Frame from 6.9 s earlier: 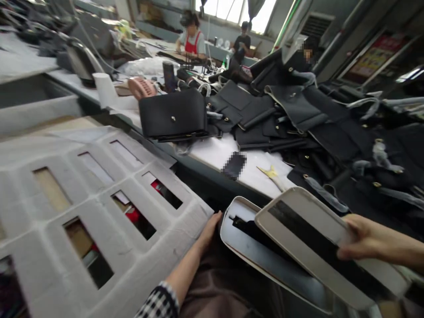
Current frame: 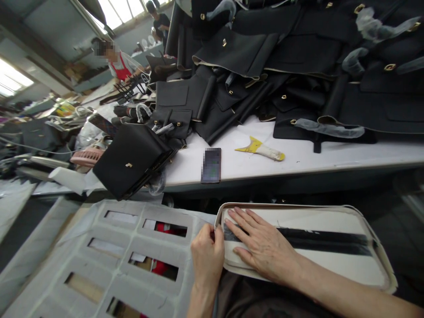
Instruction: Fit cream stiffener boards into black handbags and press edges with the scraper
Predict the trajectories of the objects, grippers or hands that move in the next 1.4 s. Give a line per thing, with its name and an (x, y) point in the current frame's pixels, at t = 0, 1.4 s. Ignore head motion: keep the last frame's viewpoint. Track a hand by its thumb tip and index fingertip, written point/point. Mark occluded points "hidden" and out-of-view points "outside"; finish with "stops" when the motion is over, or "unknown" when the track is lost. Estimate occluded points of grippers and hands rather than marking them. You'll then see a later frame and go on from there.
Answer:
left hand: (218, 227)/(219, 238) (221, 236)/(227, 238)

